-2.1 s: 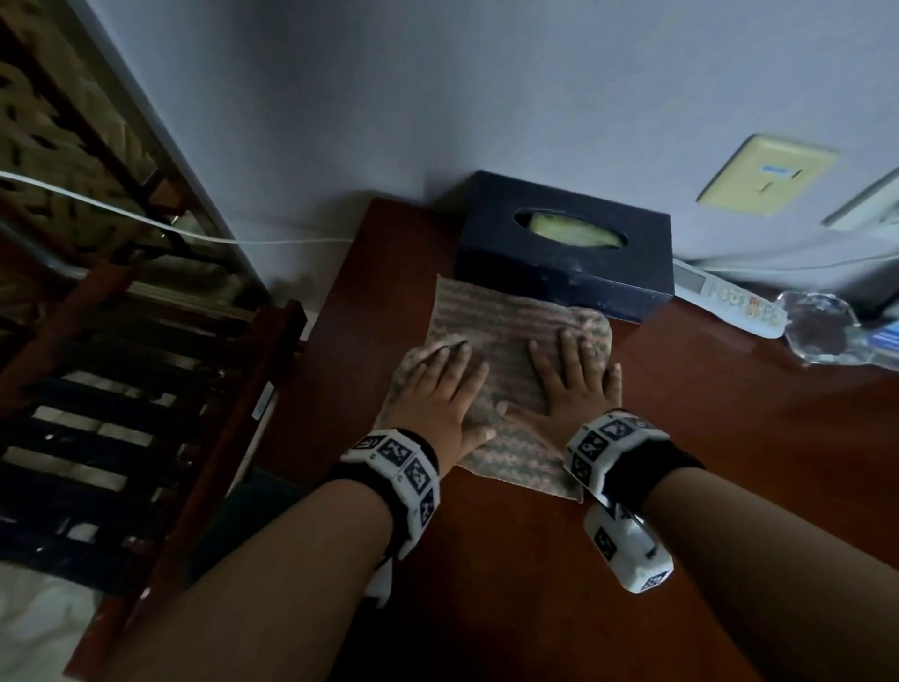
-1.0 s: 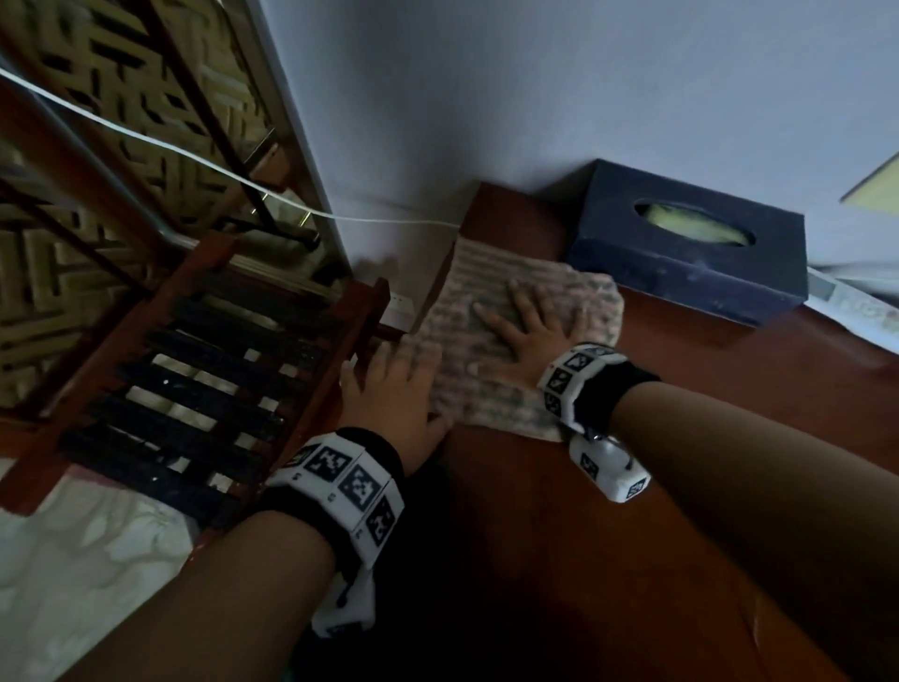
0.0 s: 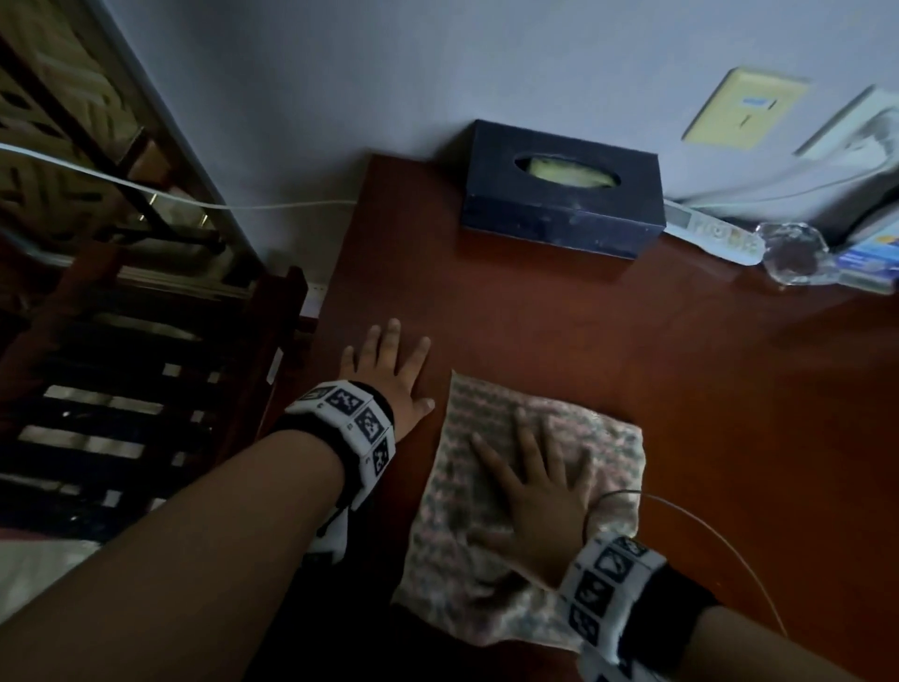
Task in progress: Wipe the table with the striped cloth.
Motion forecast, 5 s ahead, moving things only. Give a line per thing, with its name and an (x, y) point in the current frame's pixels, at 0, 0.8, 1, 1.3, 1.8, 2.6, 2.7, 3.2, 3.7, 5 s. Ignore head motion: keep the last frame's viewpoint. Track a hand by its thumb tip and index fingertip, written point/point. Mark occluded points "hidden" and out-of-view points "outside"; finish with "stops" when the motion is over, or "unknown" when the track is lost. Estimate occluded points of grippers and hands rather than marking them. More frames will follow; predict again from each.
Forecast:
striped cloth: (527, 509) (540, 383) (559, 467) (571, 378) (535, 419) (509, 411) (507, 443) (579, 628) (521, 613) (628, 354)
left hand: (432, 397)/(423, 335) (438, 393)/(423, 338) (438, 394)/(424, 336) (437, 393)/(423, 336) (439, 393)/(425, 337) (436, 384)/(425, 331) (433, 382)/(426, 331) (476, 431)/(473, 375) (479, 444)/(470, 378) (522, 362)/(510, 315)
right hand: (461, 535)/(475, 431) (473, 403)/(495, 326) (498, 496)/(510, 407) (512, 356)/(535, 300) (462, 442)/(492, 362) (445, 400)/(465, 344) (432, 460)/(451, 391) (504, 671)/(513, 579) (443, 641)/(462, 554) (575, 328)/(598, 278)

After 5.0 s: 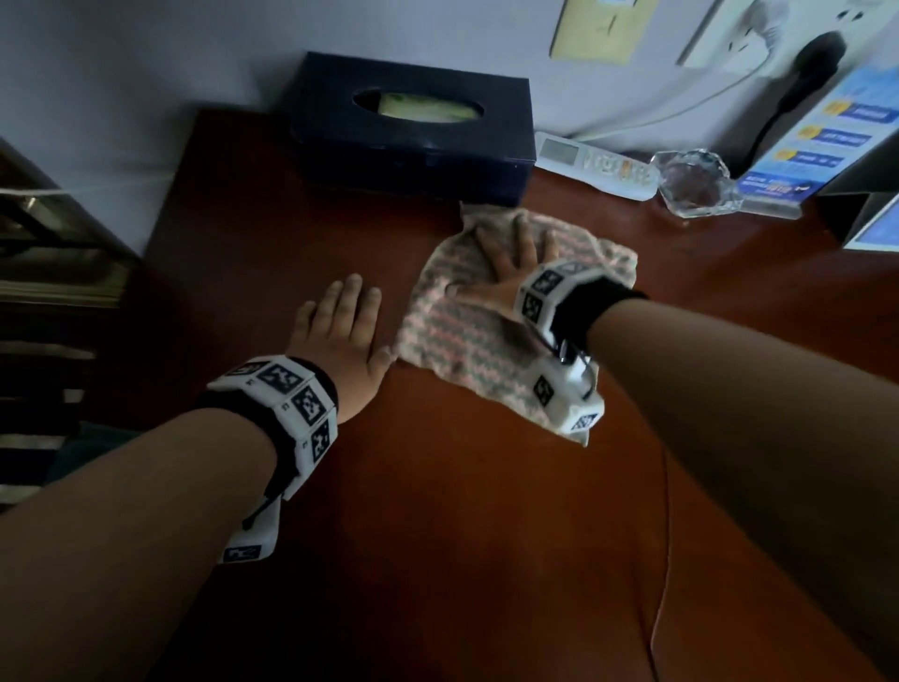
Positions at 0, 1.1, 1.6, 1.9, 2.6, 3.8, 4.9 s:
striped cloth: (514, 315) (597, 309) (522, 452) (560, 341) (528, 502) (536, 595) (717, 648)
left hand: (385, 337)/(369, 283) (388, 337)/(372, 283) (387, 334)/(372, 284) (388, 337)/(372, 283) (389, 338)/(376, 285) (486, 447)/(441, 356) (477, 442)/(448, 356)
right hand: (445, 290)/(477, 231) (530, 280)/(569, 227) (451, 495)/(457, 399) (491, 337)/(517, 267) (437, 563)/(455, 432) (451, 626)/(474, 529) (627, 674)/(622, 580)

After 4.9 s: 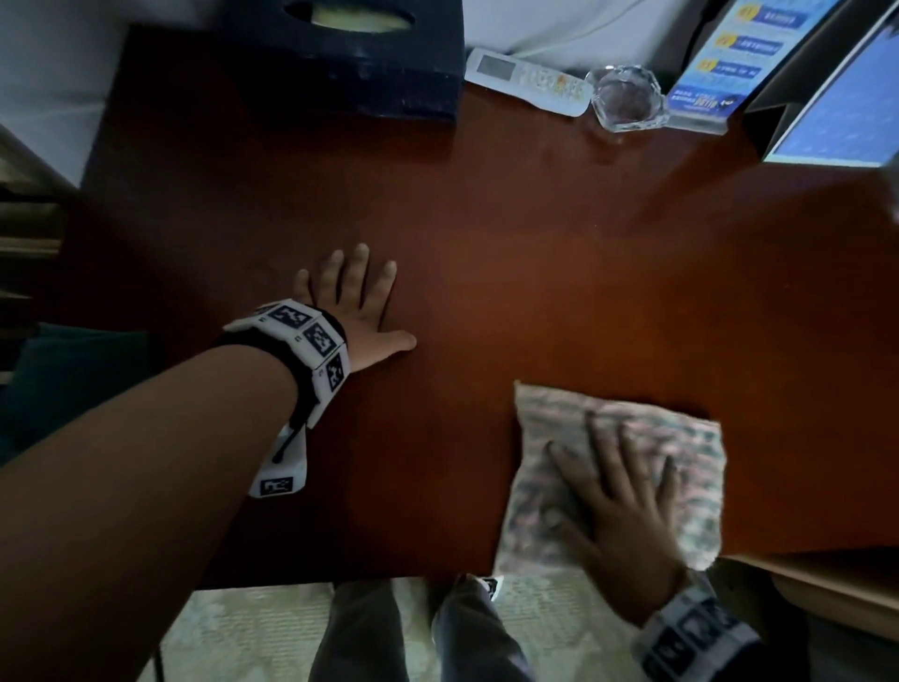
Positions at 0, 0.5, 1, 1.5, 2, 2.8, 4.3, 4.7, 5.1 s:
striped cloth: (612, 485) (463, 483) (562, 426) (546, 327) (559, 231) (566, 290) (546, 329) (543, 346) (313, 274)
left hand: (416, 336)/(389, 262) (417, 336)/(390, 264) (438, 277)/(427, 218) (454, 273)/(443, 226) (455, 273)/(442, 225) (455, 277)/(444, 226) (458, 264)/(453, 221) (576, 358)/(572, 303) (374, 283)/(296, 205)
right hand: (540, 510)/(542, 445) (388, 532)/(390, 447) (498, 408)/(516, 340) (490, 300)/(510, 247) (496, 201)/(519, 156) (495, 300)/(503, 240) (472, 350)/(484, 281) (623, 340)/(614, 312) (589, 382)/(620, 319)

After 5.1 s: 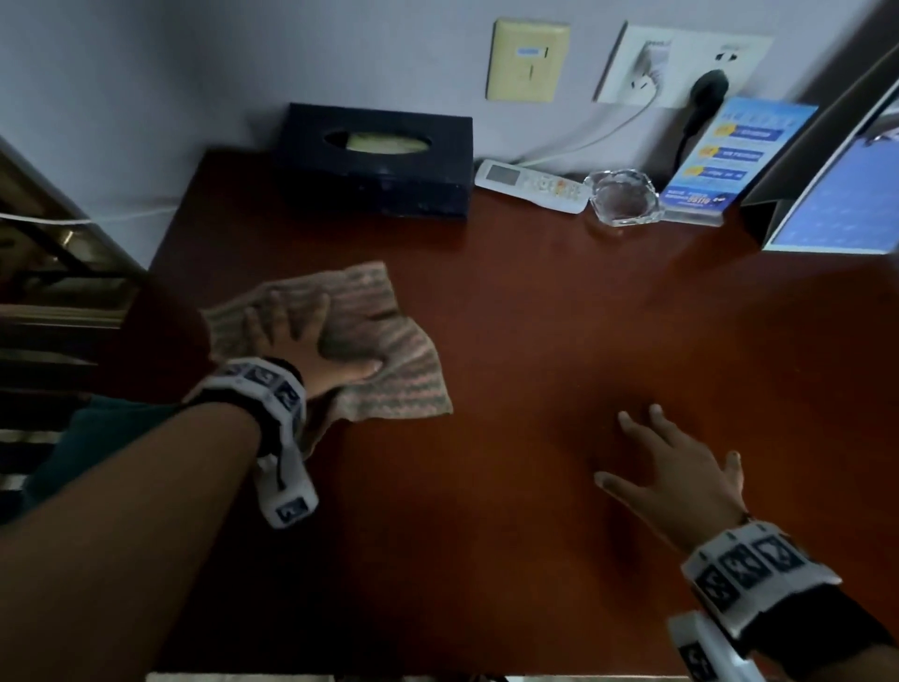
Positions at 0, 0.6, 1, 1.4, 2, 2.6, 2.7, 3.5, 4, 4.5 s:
striped cloth: (330, 354) (539, 398) (590, 453) (592, 429) (530, 577) (668, 576) (598, 575) (639, 495) (593, 347) (604, 324)
left hand: (383, 364)/(321, 293) (591, 459)/(554, 346) (622, 503)/(618, 445) (473, 417)/(468, 379) (526, 392)/(497, 351) (542, 417)/(498, 352) (541, 414)/(498, 353) (553, 412)/(499, 351) (533, 409)/(497, 349) (532, 411)/(498, 350)
right hand: (591, 467)/(622, 402) (605, 462)/(617, 404) (608, 429)/(594, 382) (515, 416)/(544, 349) (433, 648)/(450, 533) (562, 593)/(604, 495) (486, 616)/(515, 503) (546, 487)/(577, 403) (519, 319)/(555, 275) (535, 315)/(569, 265)

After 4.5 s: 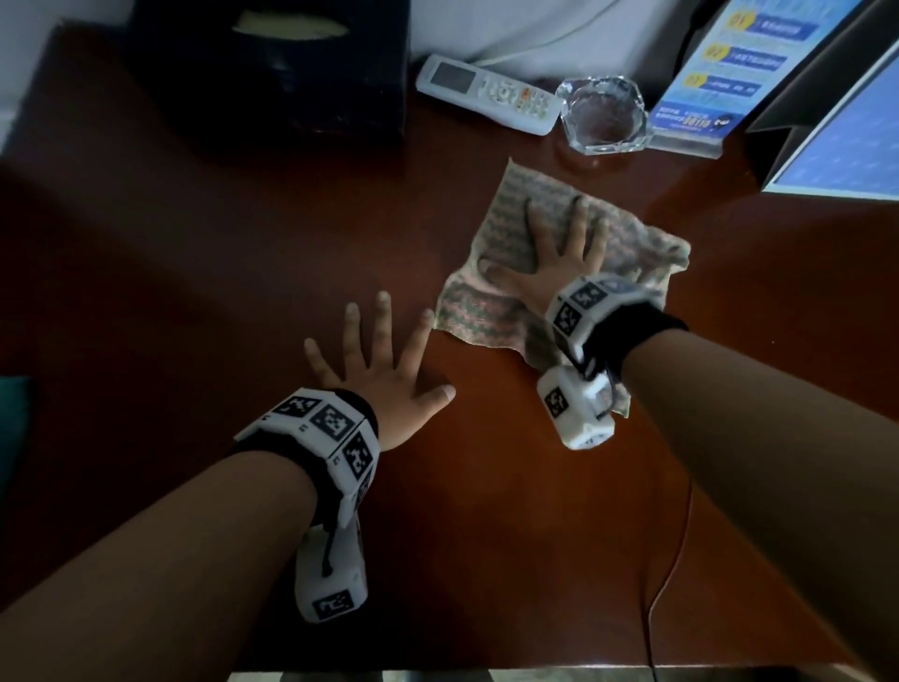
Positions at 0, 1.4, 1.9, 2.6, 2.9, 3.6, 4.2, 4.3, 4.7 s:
striped cloth: (559, 281) (615, 332) (610, 425) (610, 283) (613, 309) (619, 583) (504, 573) (506, 573) (679, 585)
left hand: (461, 386)/(429, 311) (458, 387)/(428, 312) (458, 387)/(427, 313) (456, 381)/(427, 307) (458, 379)/(428, 306) (457, 382)/(427, 309) (458, 380)/(428, 308) (458, 379)/(428, 308) (484, 333)/(459, 271)
right hand: (476, 269)/(525, 205) (524, 318)/(575, 250) (518, 424)/(563, 345) (532, 267)/(572, 202) (523, 315)/(555, 234) (521, 605)/(547, 500) (398, 577)/(439, 478) (403, 584)/(438, 485) (570, 596)/(613, 498)

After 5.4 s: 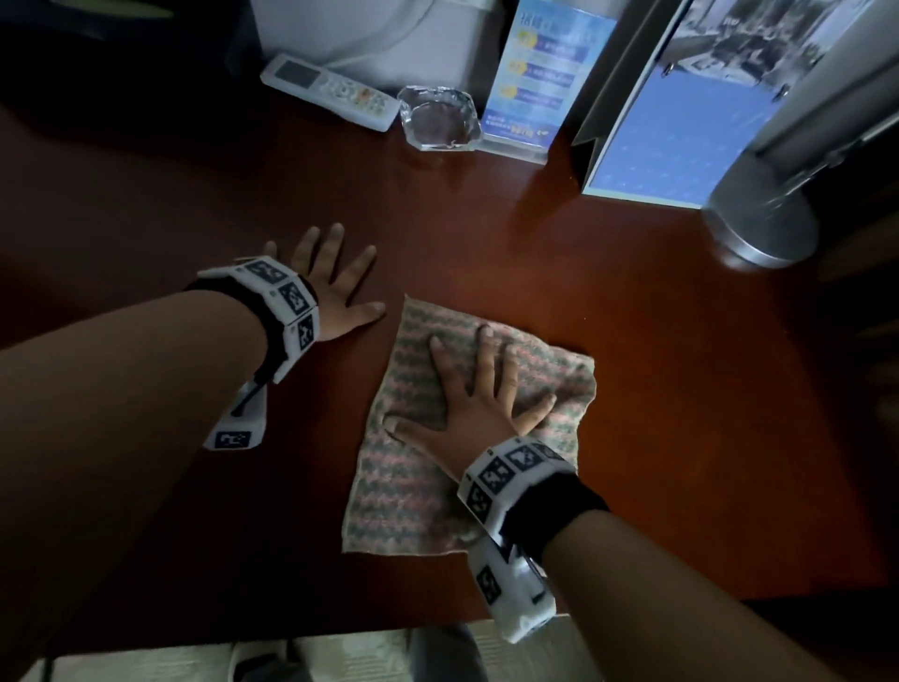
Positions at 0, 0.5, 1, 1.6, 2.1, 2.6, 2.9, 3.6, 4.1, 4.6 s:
striped cloth: (469, 430) (470, 294) (536, 253) (519, 328) (513, 241) (510, 298) (517, 247) (494, 406) (456, 448) (408, 387)
left hand: (383, 304)/(369, 248) (377, 304)/(371, 246) (382, 309)/(374, 246) (383, 306)/(373, 245) (383, 309)/(374, 246) (384, 307)/(374, 245) (384, 309)/(375, 246) (391, 305)/(384, 243) (458, 455)/(464, 381) (443, 399)/(401, 281)
right hand: (384, 425)/(429, 340) (398, 260)/(447, 208) (482, 237)/(500, 179) (448, 329)/(479, 255) (441, 221)/(477, 169) (446, 317)/(461, 237) (444, 234)/(477, 176) (422, 441)/(450, 346) (535, 441)/(541, 388) (557, 461)/(570, 392)

